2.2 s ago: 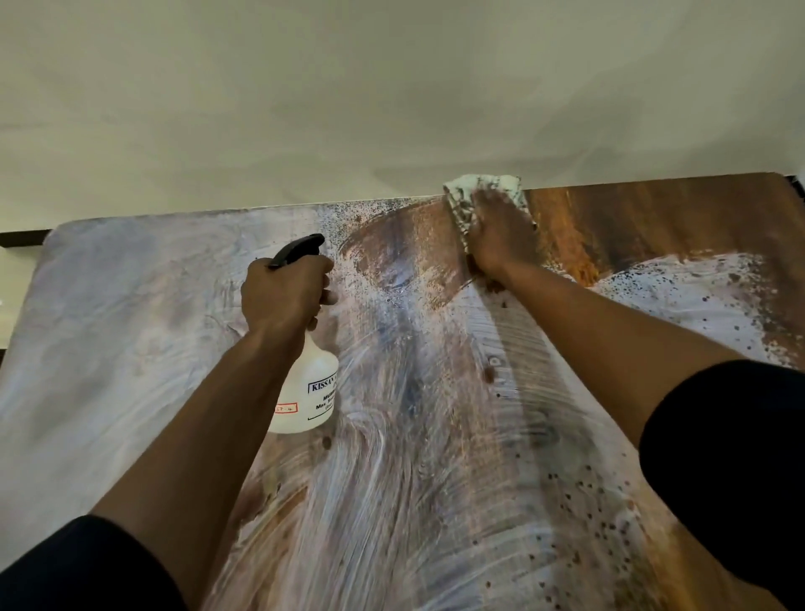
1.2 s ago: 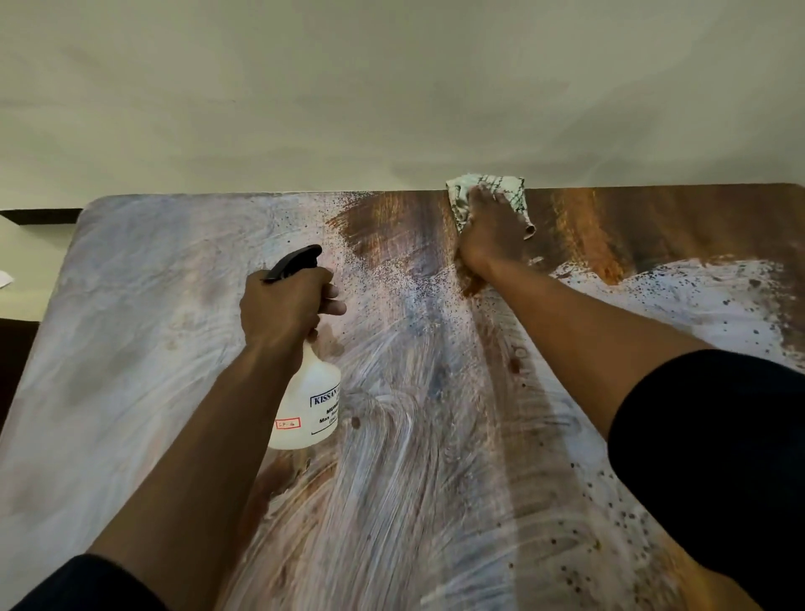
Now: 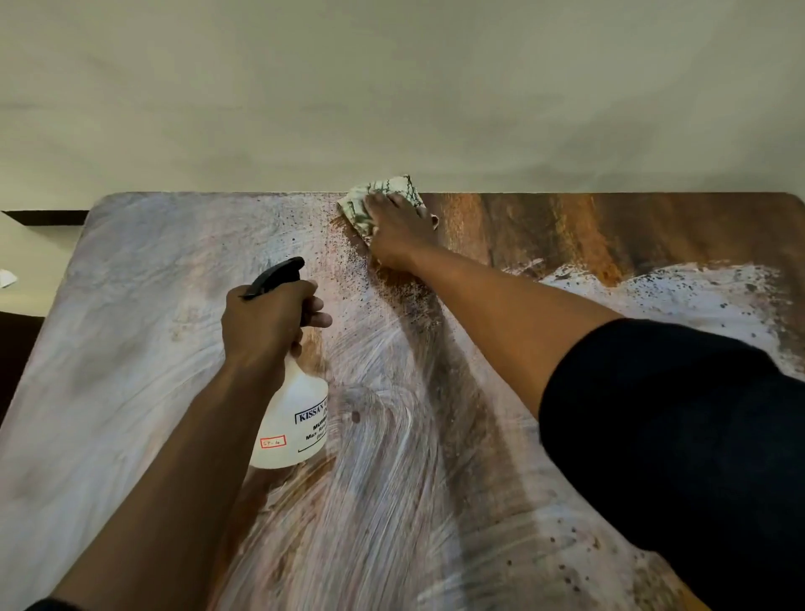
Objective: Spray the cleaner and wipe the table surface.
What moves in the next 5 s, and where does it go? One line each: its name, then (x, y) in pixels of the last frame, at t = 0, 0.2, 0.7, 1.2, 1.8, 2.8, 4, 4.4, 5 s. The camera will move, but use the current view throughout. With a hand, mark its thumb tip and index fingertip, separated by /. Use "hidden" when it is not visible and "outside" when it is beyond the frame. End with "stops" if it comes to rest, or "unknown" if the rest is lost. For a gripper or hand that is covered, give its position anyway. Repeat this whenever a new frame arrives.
white spray bottle with black trigger: (294, 388) (290, 385) (244, 398) (212, 380) (151, 394) (147, 447) (135, 489) (83, 448) (65, 406)
checked cleaning cloth: (382, 207) (432, 201) (319, 214) (378, 206) (201, 252) (272, 223) (176, 300) (229, 205) (176, 206)
left hand: (308, 285)/(301, 258) (300, 281)/(294, 255) (249, 294)/(242, 268) (208, 280)/(202, 265) (148, 294)/(150, 291) (129, 333)/(129, 326) (106, 376)/(109, 370) (63, 336)/(58, 334) (41, 305)/(41, 305)
right hand: (367, 237)/(368, 193) (420, 227)/(423, 184) (314, 245)/(297, 209) (372, 226)/(368, 194) (205, 287)/(167, 262) (276, 244)/(257, 216) (187, 332)/(139, 305) (232, 226)/(209, 192) (173, 220)/(151, 189)

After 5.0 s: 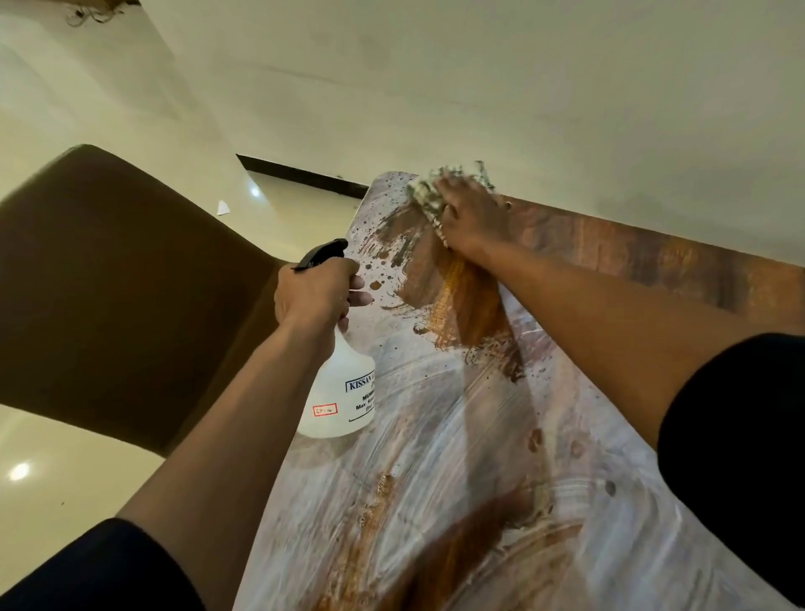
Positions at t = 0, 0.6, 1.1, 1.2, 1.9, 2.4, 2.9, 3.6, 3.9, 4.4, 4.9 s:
white spray bottle with black trigger: (342, 363) (316, 365) (331, 386) (333, 389) (335, 401) (316, 425) (322, 455) (300, 550) (274, 600) outside outside
checked cleaning cloth: (452, 198) (416, 189) (391, 188) (393, 185) (440, 192) (362, 273) (421, 232) (462, 261) (368, 321) (403, 300) (266, 403)
left hand: (351, 266)/(352, 266) (324, 269)/(322, 274) (344, 290)/(337, 259) (345, 292)/(337, 261) (342, 309)/(339, 299) (325, 326)/(324, 334) (329, 345)/(328, 354) (302, 424)/(302, 440) (268, 466)/(267, 488) (265, 504)/(261, 521) (235, 527)/(234, 547)
right hand: (445, 210)/(435, 176) (411, 204)/(393, 167) (391, 201)/(371, 171) (392, 191)/(375, 159) (428, 215)/(418, 176) (370, 303)/(327, 280) (419, 258)/(399, 219) (464, 279)/(440, 245) (370, 352)/(341, 317) (400, 323)/(377, 293) (268, 439)/(232, 421)

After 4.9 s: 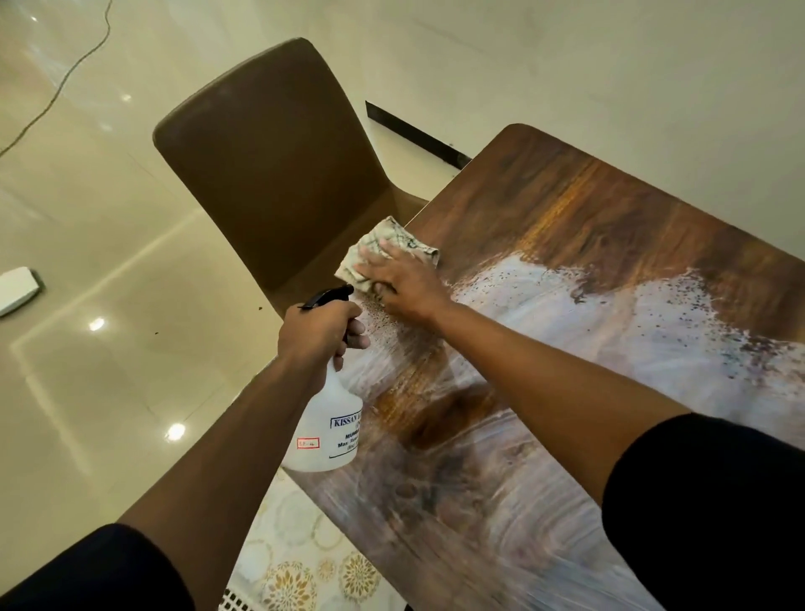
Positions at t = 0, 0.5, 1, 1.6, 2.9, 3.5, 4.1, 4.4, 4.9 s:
white spray bottle with black trigger: (332, 398) (330, 410) (349, 437) (315, 481) (238, 543) (241, 540) (204, 601) (215, 600) outside
checked cleaning cloth: (385, 256) (464, 218) (438, 269) (370, 311) (398, 293) (300, 358) (293, 357) (308, 347) (273, 383)
left hand: (356, 311)/(356, 320) (358, 326)/(361, 341) (374, 348)/(374, 343) (337, 382)/(344, 384) (259, 422)/(261, 403) (248, 426)/(254, 433) (222, 470)/(215, 470) (233, 467)/(224, 468) (227, 496)/(223, 511)
right hand: (379, 281)/(357, 260) (450, 236)/(442, 209) (447, 291)/(424, 261) (384, 346)/(342, 312) (399, 315)/(381, 282) (313, 397)/(274, 361) (299, 398)/(259, 357) (328, 368)/(286, 340) (272, 432)/(233, 398)

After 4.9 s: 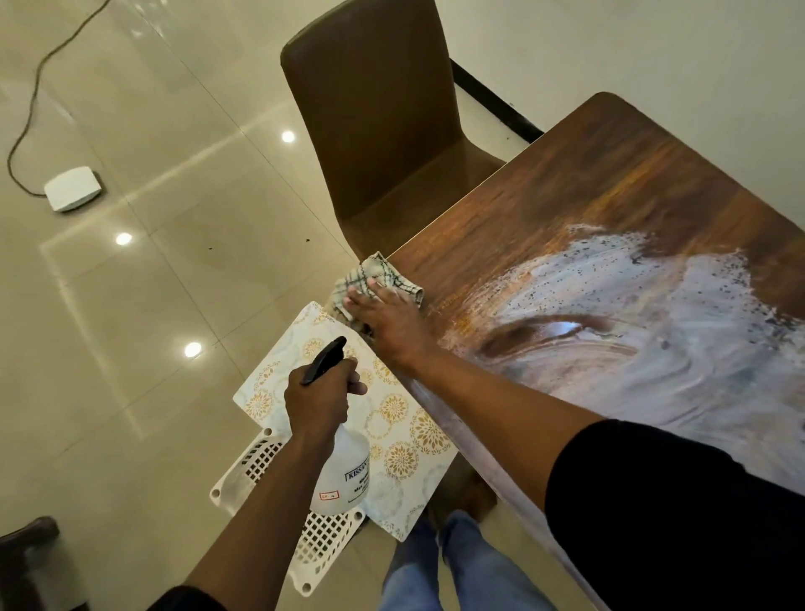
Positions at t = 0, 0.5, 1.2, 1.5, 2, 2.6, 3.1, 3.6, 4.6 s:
white spray bottle with black trigger: (345, 446) (361, 454) (363, 479) (369, 503) (364, 506) (382, 514) (393, 522) outside outside
checked cleaning cloth: (375, 289) (416, 345) (441, 353) (527, 394) (438, 373) (517, 433) (522, 450) outside outside
left hand: (349, 360)/(359, 364) (369, 368)/(379, 383) (387, 386)/(398, 397) (402, 410)/(412, 421) (398, 414)/(412, 422) (427, 431)/(436, 450) (457, 450)/(443, 473) (557, 577)/(535, 568) outside
right hand: (369, 327)/(342, 294) (415, 391)/(392, 360) (435, 395)/(418, 367) (523, 427)/(508, 394) (436, 419)/(407, 375) (489, 477)/(485, 433) (500, 500)/(491, 449) outside/(727, 587) outside

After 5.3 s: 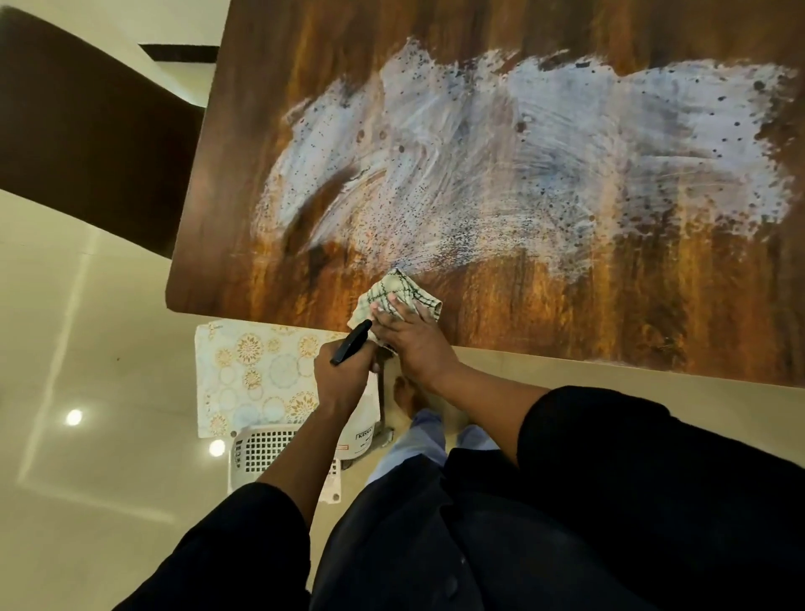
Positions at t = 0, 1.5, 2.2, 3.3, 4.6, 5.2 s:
white spray bottle with black trigger: (360, 408) (495, 416) (524, 366) (630, 294) (671, 233) (666, 198)
checked cleaning cloth: (395, 304) (562, 332) (666, 306) (769, 236) (804, 161) (715, 170)
left hand: (370, 347)/(379, 357) (539, 356)/(535, 376) (577, 314)/(568, 323) (674, 243)/(663, 260) (723, 175)/(699, 171) (702, 142)/(708, 131)
right hand: (400, 346)/(369, 321) (559, 374)/(536, 335) (646, 346)/(646, 293) (736, 275)/(746, 221) (789, 192)/(791, 147) (697, 213)/(699, 169)

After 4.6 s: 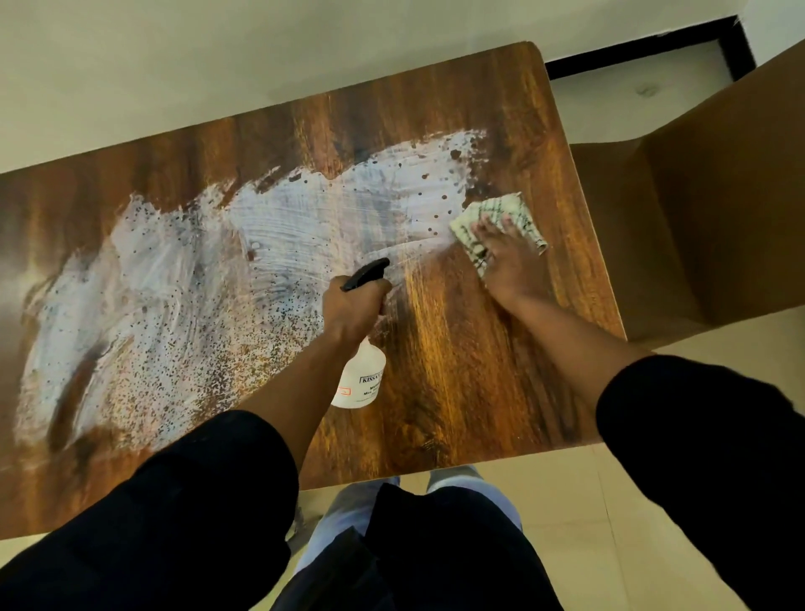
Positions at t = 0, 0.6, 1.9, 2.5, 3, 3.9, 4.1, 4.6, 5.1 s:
white spray bottle with black trigger: (364, 355) (351, 321) (351, 277) (355, 266) (338, 267) (316, 315) (316, 330) (310, 390) (306, 415)
checked cleaning cloth: (496, 228) (426, 254) (481, 146) (463, 140) (386, 148) (385, 196) (364, 246) (392, 240) (386, 286)
left hand: (387, 289)/(382, 280) (369, 256)/(370, 245) (370, 216)/(373, 203) (376, 199)/(373, 192) (348, 199)/(347, 190) (325, 243)/(322, 235) (323, 259)/(321, 236) (318, 314)/(313, 300) (313, 341)/(323, 346)
right hand: (496, 258)/(479, 219) (429, 296)/(408, 259) (475, 168)/(464, 132) (464, 163)/(450, 130) (395, 184)/(364, 145) (399, 233)/(369, 198) (367, 289)/(336, 260) (386, 284)/(365, 251) (395, 320)/(366, 284)

